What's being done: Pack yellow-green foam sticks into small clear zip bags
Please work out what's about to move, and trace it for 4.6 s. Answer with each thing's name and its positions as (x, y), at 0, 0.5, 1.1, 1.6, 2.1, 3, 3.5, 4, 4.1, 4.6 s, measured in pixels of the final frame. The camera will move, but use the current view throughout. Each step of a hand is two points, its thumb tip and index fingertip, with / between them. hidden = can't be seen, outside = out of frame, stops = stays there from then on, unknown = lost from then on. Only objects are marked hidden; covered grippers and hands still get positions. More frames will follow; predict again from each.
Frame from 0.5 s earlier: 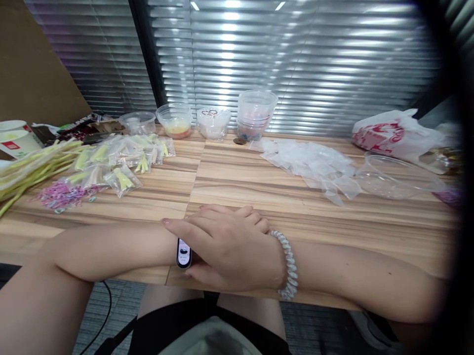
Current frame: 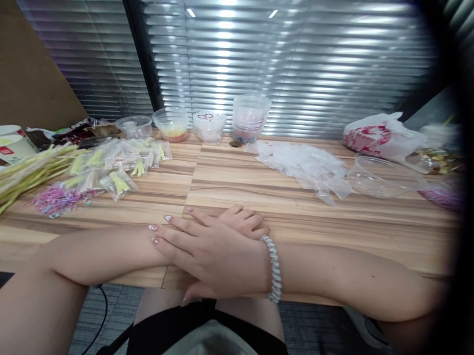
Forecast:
small clear zip bag: hidden hidden hidden hidden (296, 133) (240, 193) (241, 196) stops

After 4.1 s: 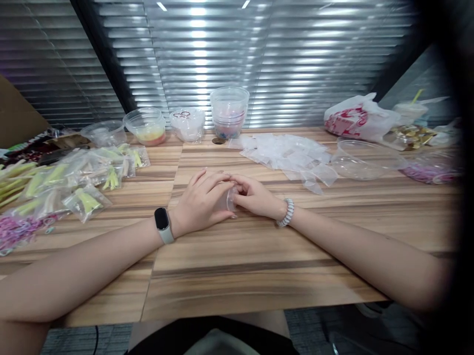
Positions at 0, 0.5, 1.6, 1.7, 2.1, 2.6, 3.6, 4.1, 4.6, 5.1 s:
right hand: (231, 198)/(219, 185) (231, 197)/(220, 181) (231, 200)/(221, 173) stops

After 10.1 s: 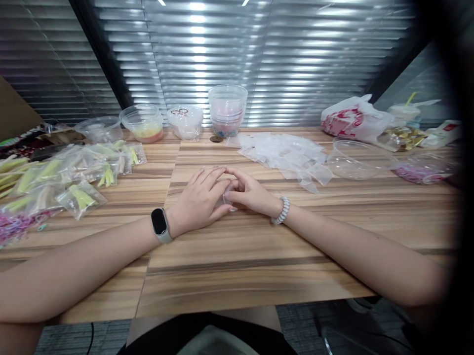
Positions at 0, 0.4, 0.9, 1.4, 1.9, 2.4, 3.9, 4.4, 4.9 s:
small clear zip bag: (224, 198) (227, 201) (228, 201) (228, 198) (226, 197) (222, 194) (213, 185) (216, 189) (217, 186)
left hand: (233, 208)/(232, 183) (236, 213)/(236, 185) (232, 209)/(234, 184) (233, 212)/(233, 184) (235, 212)/(232, 181) (231, 205)/(231, 183) (222, 189)/(220, 179) (226, 196)/(226, 177) (224, 193)/(223, 171)
right hand: (226, 196)/(218, 171) (229, 199)/(216, 176) (228, 199)/(217, 173) (226, 198)/(218, 171) (225, 194)/(217, 172) (227, 190)/(220, 170) (224, 189)/(216, 189) (221, 195)/(221, 200) (225, 187)/(223, 192)

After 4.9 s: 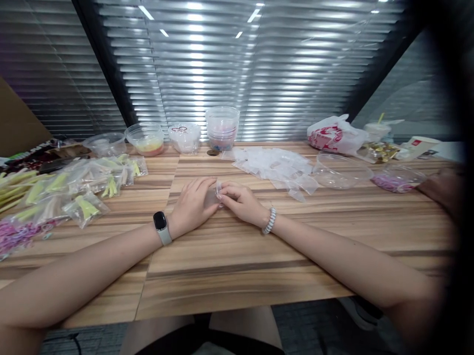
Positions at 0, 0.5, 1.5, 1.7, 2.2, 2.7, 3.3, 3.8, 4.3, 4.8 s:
right hand: (220, 196)/(219, 201) (219, 202)/(215, 189) (216, 204)/(216, 206) (218, 203)/(217, 206) (217, 203)/(218, 206) (218, 205)/(217, 208) stops

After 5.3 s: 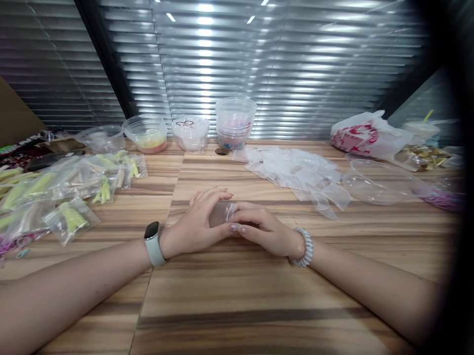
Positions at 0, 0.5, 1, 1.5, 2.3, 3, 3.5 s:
left hand: (239, 227)/(233, 198) (236, 232)/(237, 208) stops

